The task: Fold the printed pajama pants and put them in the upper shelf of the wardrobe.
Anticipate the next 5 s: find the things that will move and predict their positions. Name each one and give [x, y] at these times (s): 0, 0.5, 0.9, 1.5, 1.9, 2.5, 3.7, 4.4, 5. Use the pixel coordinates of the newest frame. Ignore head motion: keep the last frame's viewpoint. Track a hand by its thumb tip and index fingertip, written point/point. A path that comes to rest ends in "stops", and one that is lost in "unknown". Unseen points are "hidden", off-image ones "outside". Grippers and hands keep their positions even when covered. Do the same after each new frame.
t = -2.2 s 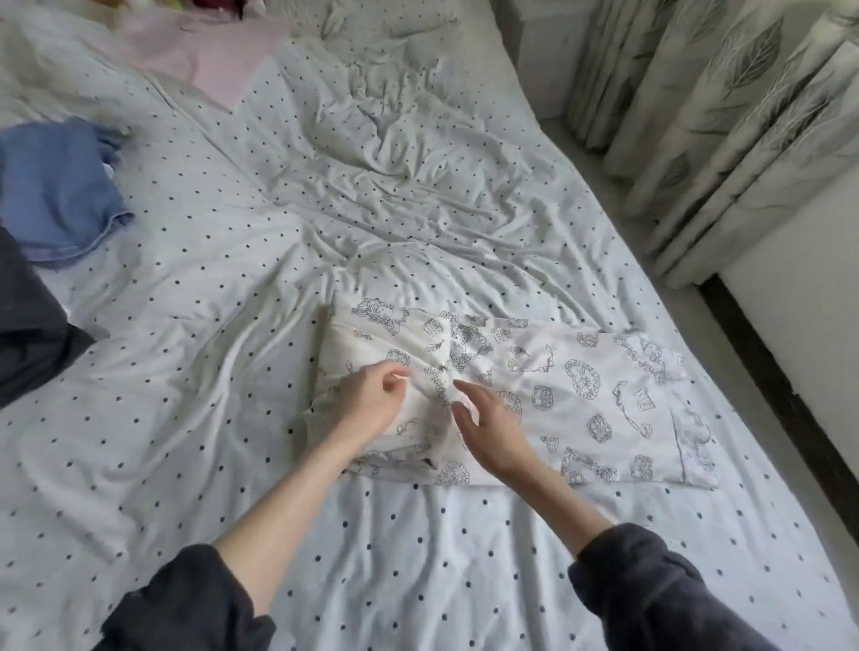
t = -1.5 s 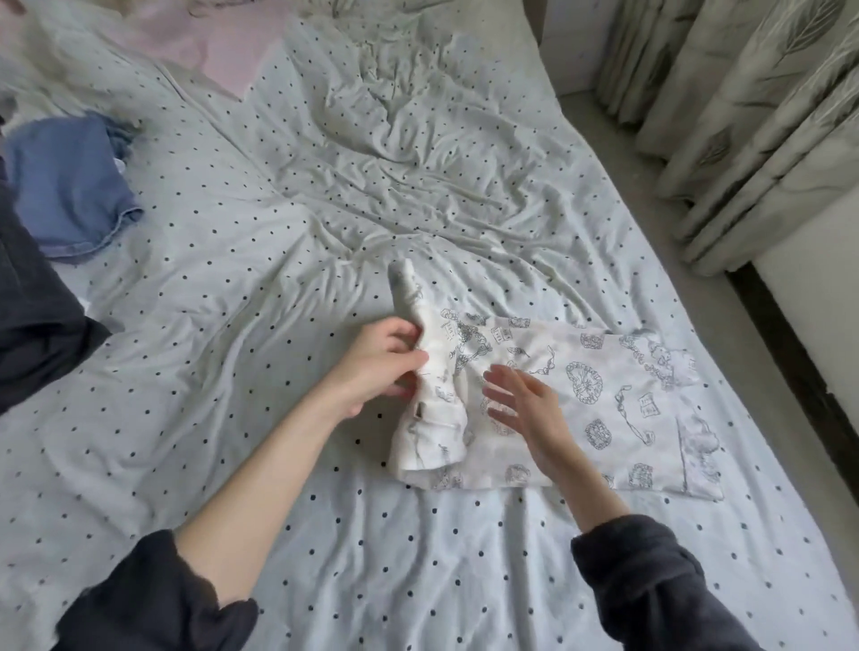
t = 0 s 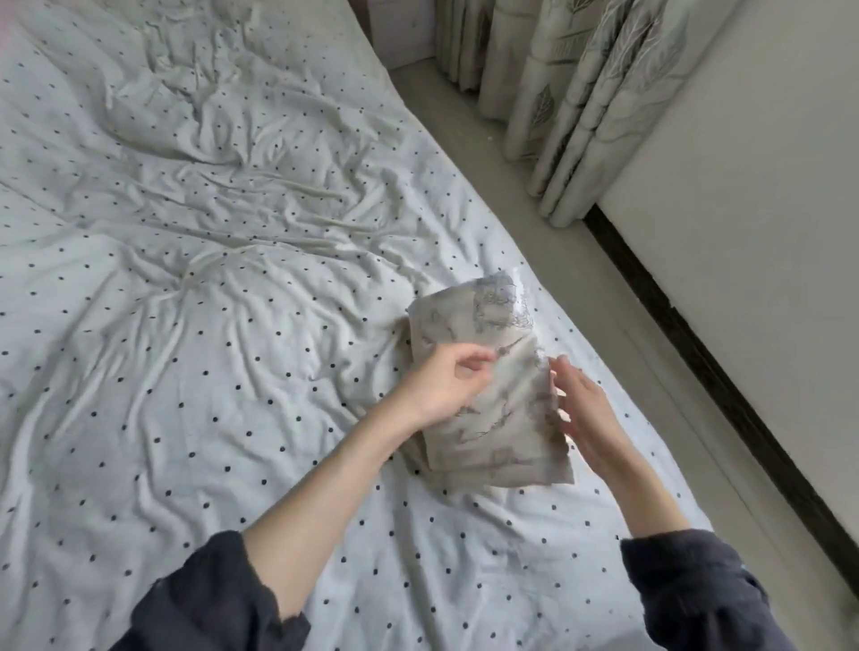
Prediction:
white printed pajama pants: [486, 387] [494, 384] [486, 387] [415, 449] [414, 448] [417, 464] hidden hidden hidden
left hand: [485, 372]/[495, 350] [442, 338]/[434, 333] [434, 338]/[427, 328] [336, 482]/[337, 475] [338, 434]/[340, 435] [333, 449]/[334, 447] unknown
right hand: [552, 356]/[527, 361] [451, 438]/[479, 376] [483, 468]/[471, 400] [522, 452]/[528, 450] [480, 462]/[488, 472] [496, 475]/[503, 484] unknown

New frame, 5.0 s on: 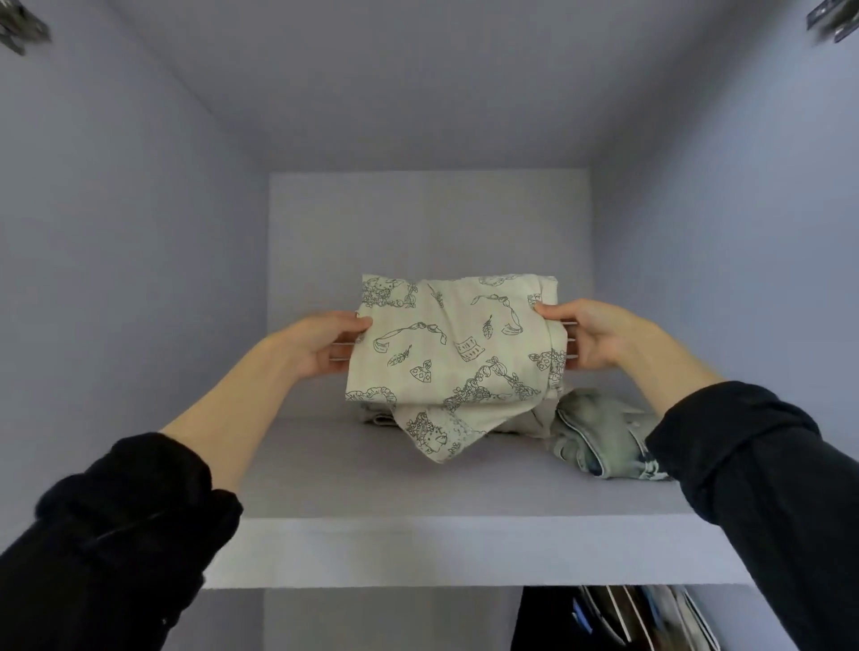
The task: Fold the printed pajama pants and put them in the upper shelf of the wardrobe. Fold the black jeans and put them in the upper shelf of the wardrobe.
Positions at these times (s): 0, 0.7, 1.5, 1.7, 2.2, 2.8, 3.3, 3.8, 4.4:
white printed pajama pants: [456, 356] [452, 444] [441, 433] [448, 437] [448, 437] hidden hidden hidden hidden
left hand: [374, 328]/[375, 326] [424, 414]/[423, 403] [420, 430]/[420, 405] [443, 419]/[449, 391] outside unknown
right hand: [527, 316]/[532, 325] [473, 388]/[471, 388] [460, 438]/[454, 407] [492, 445]/[487, 413] unknown

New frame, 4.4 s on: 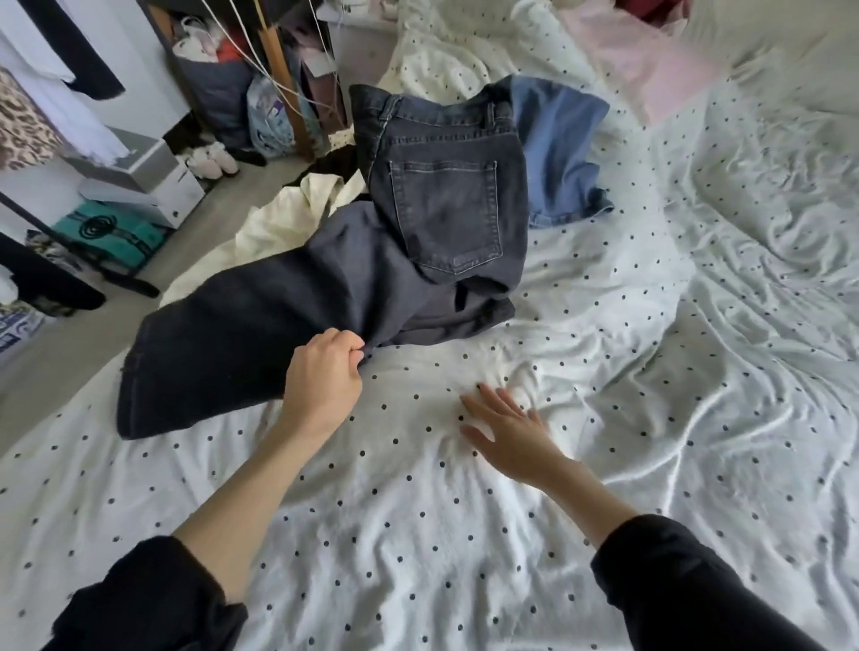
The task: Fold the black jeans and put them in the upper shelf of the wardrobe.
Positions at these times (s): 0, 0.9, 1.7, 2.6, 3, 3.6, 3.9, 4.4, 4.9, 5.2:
black jeans: [369, 268] outside [774, 649] outside outside outside outside outside outside outside
left hand: [348, 355]/[354, 353] outside outside/[748, 649] outside outside/[791, 633] [665, 436]/[595, 397] [785, 457]/[719, 395] outside outside outside
right hand: [459, 424]/[459, 391] outside outside outside outside outside outside outside outside outside

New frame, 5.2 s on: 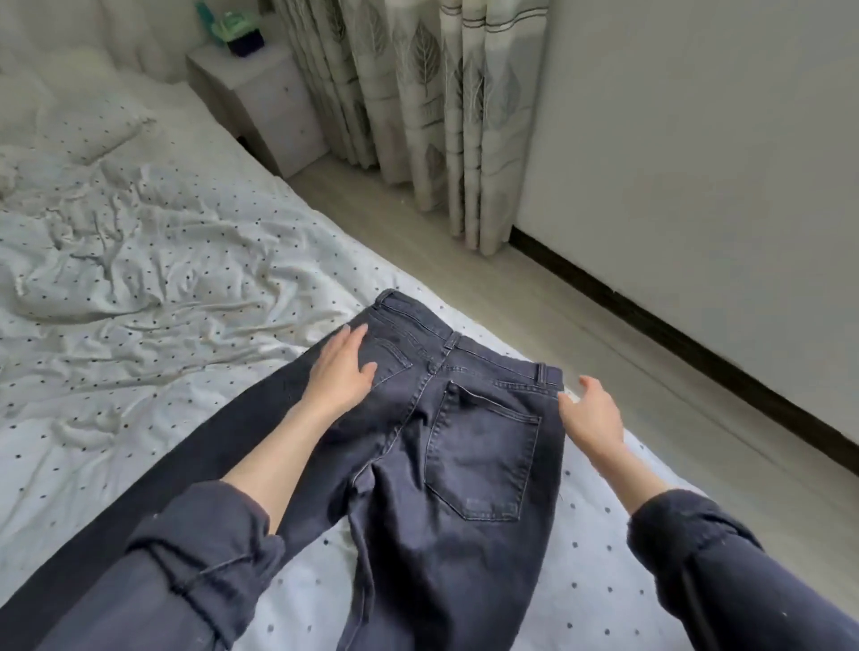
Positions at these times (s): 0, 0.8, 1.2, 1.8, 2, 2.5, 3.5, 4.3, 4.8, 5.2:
black jeans: [376, 470] [244, 596] outside [235, 592] [247, 581] [308, 540] [308, 540] [308, 540] [308, 540] [294, 535]
left hand: [372, 359]/[360, 321] outside outside outside outside outside outside outside outside outside
right hand: [563, 392]/[582, 378] outside outside outside outside outside outside [476, 643]/[435, 580] [555, 533]/[501, 482] [520, 465]/[507, 468]

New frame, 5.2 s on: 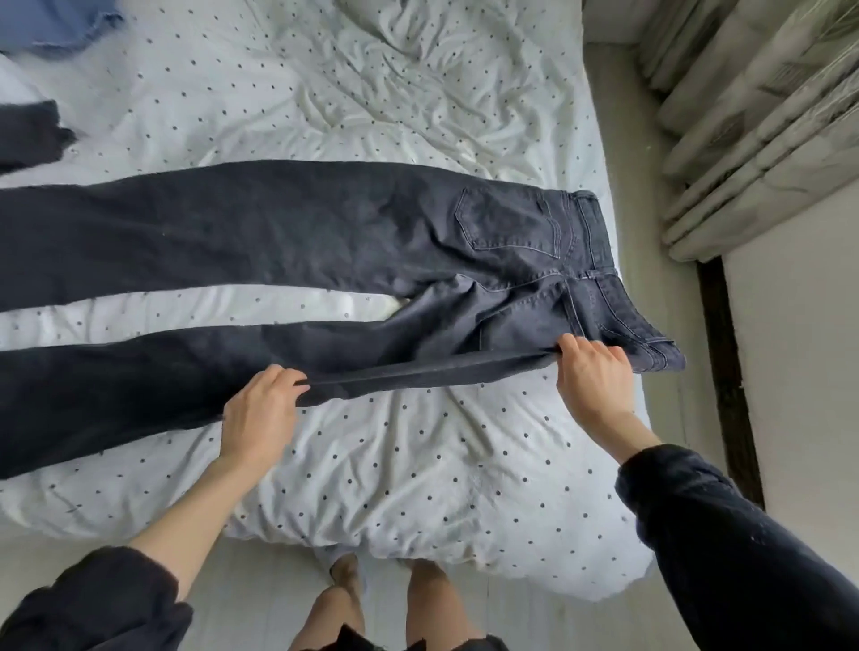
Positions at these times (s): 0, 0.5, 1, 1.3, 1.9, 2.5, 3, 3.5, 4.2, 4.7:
black jeans: [369, 295] [374, 267] [382, 287] [384, 284] [351, 257] [279, 257] [257, 252] [219, 257] [149, 202] [310, 221]
left hand: [295, 392]/[295, 387] [281, 160]/[284, 160] [303, 158]/[304, 164] [303, 165]/[300, 160] [147, 289]/[141, 244] outside outside/[10, 167] outside outside [192, 196]/[209, 186]
right hand: [574, 381]/[568, 371] [548, 186]/[549, 182] [511, 179]/[511, 178] [485, 171]/[497, 154] [318, 227]/[324, 202] [123, 214]/[129, 178] [106, 217]/[111, 181] [19, 253]/[39, 225] [68, 199]/[90, 198] [211, 215]/[217, 200]

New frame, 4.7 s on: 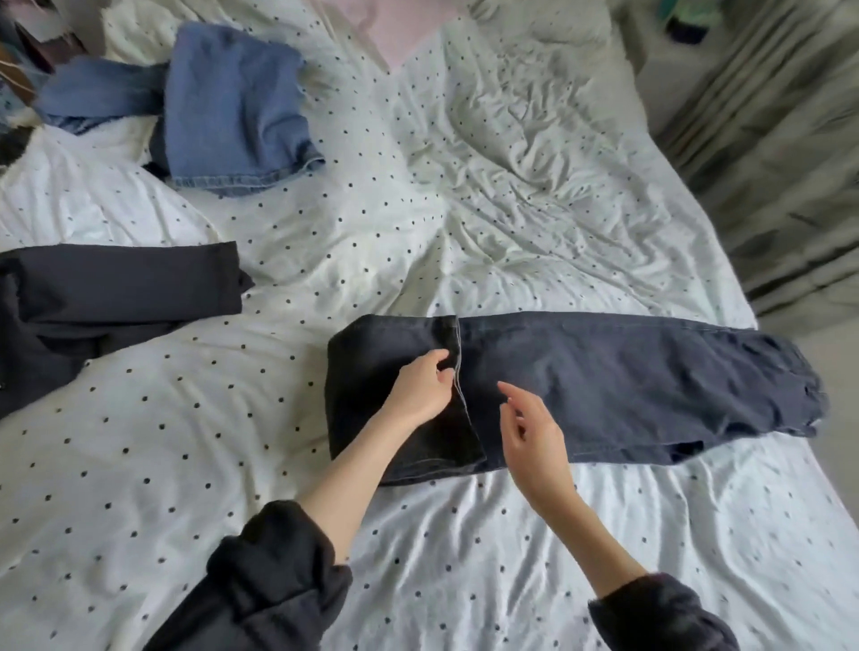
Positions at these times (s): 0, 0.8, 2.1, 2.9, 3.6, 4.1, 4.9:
black jeans: [564, 389] [518, 390] [609, 393] [689, 386] [685, 383] [771, 377] [720, 386]
left hand: [448, 369]/[445, 350] [367, 406]/[356, 376] [402, 360]/[400, 357] [579, 410]/[544, 369] [483, 390]/[459, 380] [701, 347]/[672, 331] [626, 359]/[611, 356]
right hand: [506, 405]/[496, 381] [399, 409]/[410, 377] [496, 378]/[484, 358] [601, 386]/[577, 360] [586, 422]/[567, 386] [698, 350]/[669, 359] [712, 392]/[698, 358]

